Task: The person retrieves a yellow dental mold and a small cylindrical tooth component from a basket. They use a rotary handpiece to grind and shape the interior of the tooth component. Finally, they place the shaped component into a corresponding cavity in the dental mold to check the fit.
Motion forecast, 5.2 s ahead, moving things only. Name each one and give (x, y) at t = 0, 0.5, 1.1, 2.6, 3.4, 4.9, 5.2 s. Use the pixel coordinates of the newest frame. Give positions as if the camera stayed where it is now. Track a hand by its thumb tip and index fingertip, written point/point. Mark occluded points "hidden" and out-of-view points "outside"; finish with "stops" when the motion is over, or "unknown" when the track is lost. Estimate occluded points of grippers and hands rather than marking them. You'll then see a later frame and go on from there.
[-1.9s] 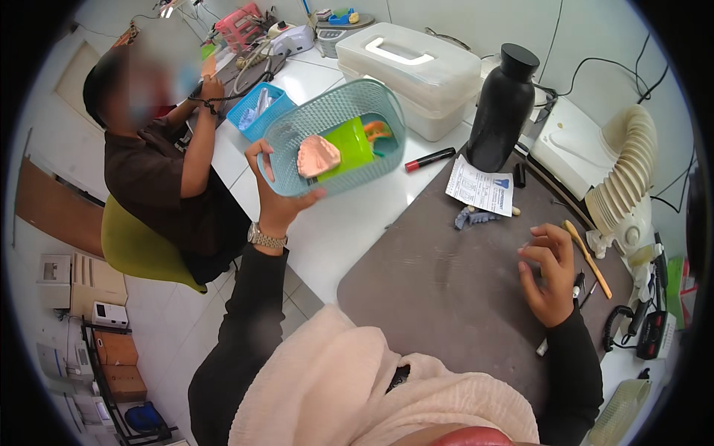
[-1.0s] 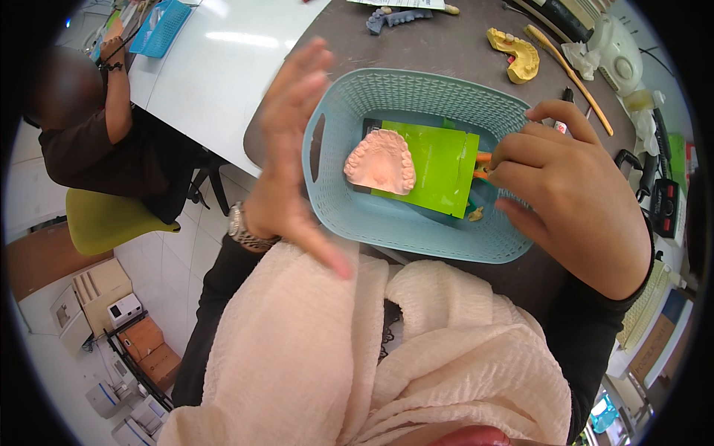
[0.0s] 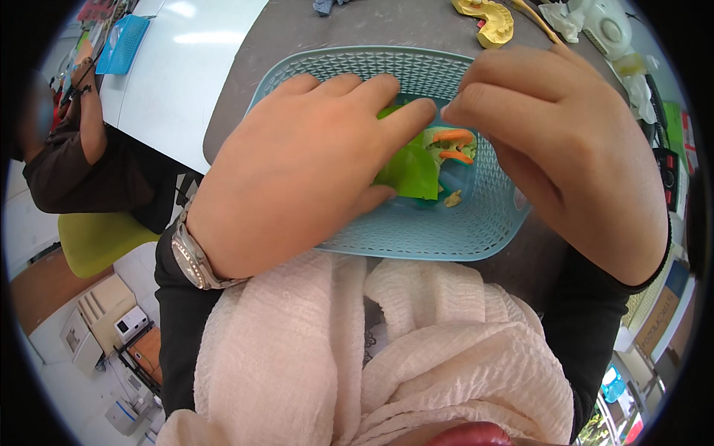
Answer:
teal plastic basket: (396, 156) (396, 156) (396, 156) (390, 153) (394, 150) (387, 129) (209, 85)
pink dental mold: (352, 157) (352, 157) (352, 157) (338, 150) (330, 146) (329, 150) (178, 136)
green packet: (411, 162) (408, 169) (420, 158) (393, 152) (391, 153) (381, 185) hidden
yellow dental mold: (488, 18) (488, 18) (488, 18) (444, 159) (435, 154) (612, 103) (585, 63)
white printed paper slip: outside outside outside outside outside (417, 149) (218, 76)
small ivory tooth crown: hidden hidden hidden (423, 165) (410, 158) (600, 75) hidden
left hand: (373, 183)/(408, 115) (365, 171)/(399, 116) (346, 196)/(391, 119) (357, 215)/(300, 76) (202, 187)/(242, 2) (318, 220)/(303, 58) (183, 195)/(126, 98)
right hand: (501, 137)/(462, 107) (524, 128)/(486, 106) (503, 52)/(519, 14) (501, 204)/(459, 131) (477, 195)/(454, 126) (622, 186)/(656, 106) (605, 131)/(624, 68)

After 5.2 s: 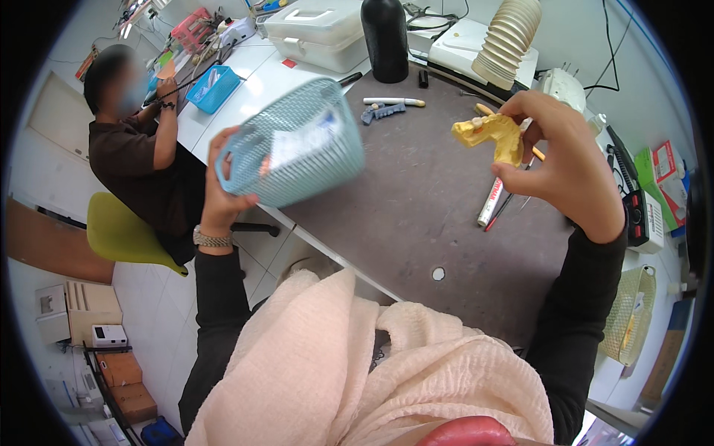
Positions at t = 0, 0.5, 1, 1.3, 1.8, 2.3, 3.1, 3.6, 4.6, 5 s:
teal plastic basket: (292, 145) (252, 102) (261, 99) stops
pink dental mold: (267, 166) (239, 120) (243, 115) (243, 115) hidden hidden hidden hidden hidden hidden
yellow dental mold: (492, 134) (417, 170) (450, 154) (459, 160) (451, 158) (452, 160) stops
white printed paper slip: (303, 140) (257, 95) (260, 91) (260, 91) hidden hidden hidden hidden hidden hidden
small ivory tooth crown: hidden hidden hidden hidden (439, 155) (445, 148) (445, 149) (446, 148) (444, 113) (443, 112)
left hand: (260, 200)/(237, 127) (253, 123)/(211, 105) (425, 160)/(427, 141) (445, 163)/(448, 146) (437, 163)/(441, 145) (435, 153)/(442, 143) (438, 154)/(444, 143) (439, 151)/(443, 142) (432, 110)/(455, 105) (430, 110)/(451, 104)
right hand: (505, 166)/(515, 126) (430, 191)/(426, 160) (451, 176)/(454, 144) (454, 177)/(460, 141) (453, 186)/(465, 146) (446, 191)/(465, 149) stops

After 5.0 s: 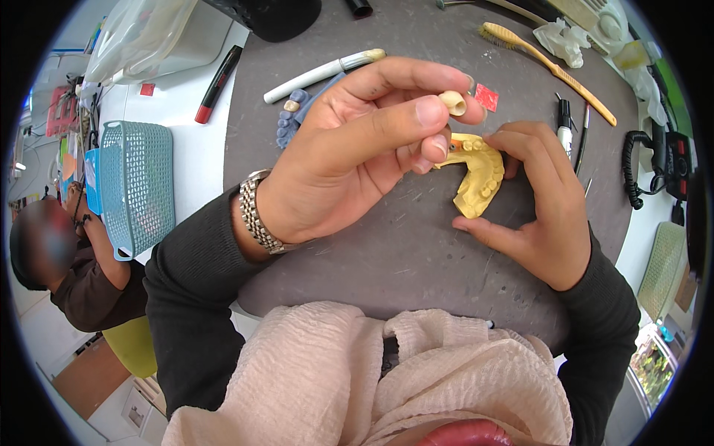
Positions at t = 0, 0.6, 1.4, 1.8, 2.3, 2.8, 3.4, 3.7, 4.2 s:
yellow dental mold: (477, 167) (474, 156) (473, 156) (473, 155) (473, 152) (485, 172) (508, 201) (509, 204) (513, 208)
small ivory tooth crown: (453, 104) (451, 103) (444, 137) (447, 139) (449, 133) (482, 193) (479, 220) stops
left hand: (416, 106)/(465, 72) (423, 113)/(463, 75) (431, 147)/(437, 127) (436, 152)/(446, 130) (435, 142)/(434, 131) (455, 198)/(485, 125) (457, 212)/(504, 165) (454, 219)/(501, 168) (446, 222)/(502, 173)
right hand: (472, 220)/(493, 144) (480, 211)/(487, 125) unknown

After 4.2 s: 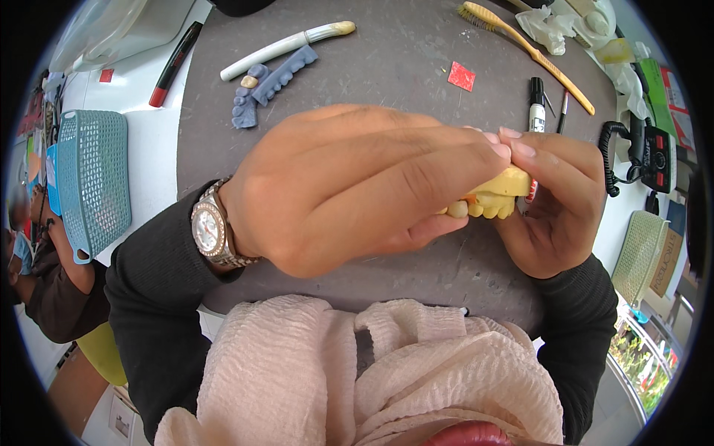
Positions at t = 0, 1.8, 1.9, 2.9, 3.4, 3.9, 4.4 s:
yellow dental mold: (494, 190) (487, 171) (487, 172) (472, 162) (459, 164) stops
small ivory tooth crown: (457, 209) hidden hidden (445, 142) (436, 143) stops
left hand: (419, 205)/(485, 151) (457, 253)/(513, 186) (455, 263)/(511, 189) (418, 148)/(444, 128) (412, 149)/(425, 134) (410, 146)/(421, 132) (408, 140)/(419, 132)
right hand: (481, 194)/(515, 149) (489, 194)/(533, 166) (490, 194)/(533, 167) (487, 166)/(487, 127) (479, 154)/(479, 144) (476, 155)/(480, 145) (474, 156)/(476, 139)

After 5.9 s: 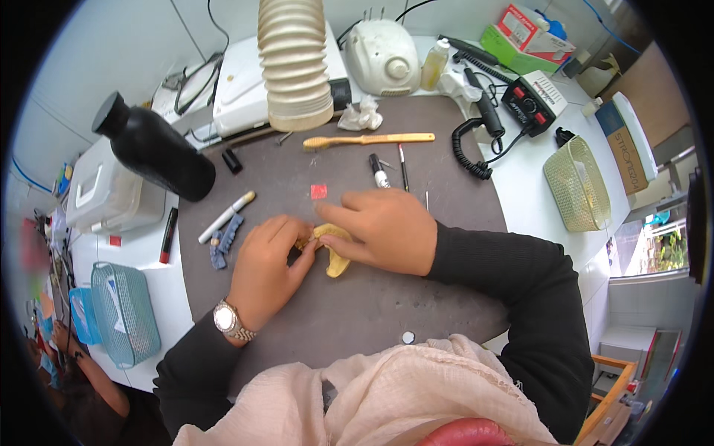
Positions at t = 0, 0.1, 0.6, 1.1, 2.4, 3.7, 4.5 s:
yellow dental mold: (334, 245) (325, 239) (302, 218) stops
black rotary handpiece: (485, 106) (485, 106) (481, 88) (473, 200) (344, 265) (341, 269) (299, 261)
metal bur with wide tip: hidden hidden hidden hidden (385, 167) (410, 148) (455, 164)
left hand: (313, 244)/(308, 236) (302, 237)/(298, 229) (290, 220)/(278, 197) (369, 333)/(384, 260) (368, 309)/(375, 302) (367, 306)/(366, 302) (334, 280)/(331, 296)
right hand: (345, 225)/(338, 206) (377, 161)/(373, 136) (481, 98)/(496, 95) (472, 204)/(461, 143) (380, 162)/(378, 181) (402, 158)/(395, 150) (350, 254)/(341, 244)

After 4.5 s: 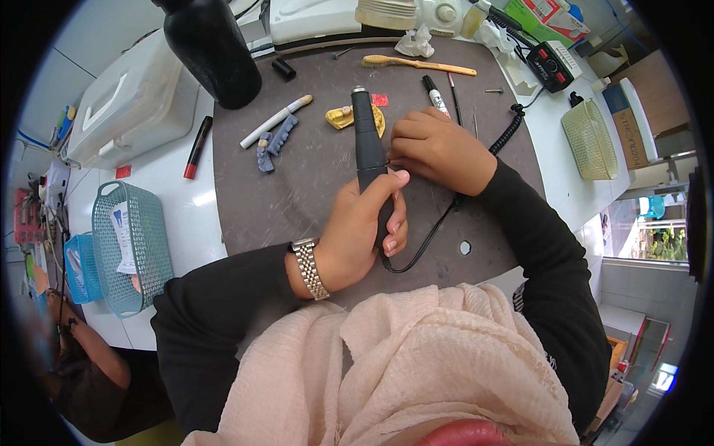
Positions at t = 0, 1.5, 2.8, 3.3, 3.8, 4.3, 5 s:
black rotary handpiece: (370, 151) (403, 165) (425, 152) (422, 171) (402, 168) (414, 175) (414, 170)
thin pointed metal bur: hidden (422, 92) (441, 86) (430, 92) (419, 98) (439, 108) (437, 100)
left hand: (402, 175)/(394, 195) (424, 204)/(412, 219) (439, 206)/(431, 207) (441, 216)/(423, 230) (423, 209)/(406, 230) (430, 223)/(422, 234) (431, 222)/(415, 239)
right hand: (402, 163)/(394, 152) (423, 115)/(409, 123) (430, 113)/(428, 131) (451, 96)/(432, 104) (394, 161)/(395, 170) (445, 93)/(424, 112) (409, 188)/(393, 182)

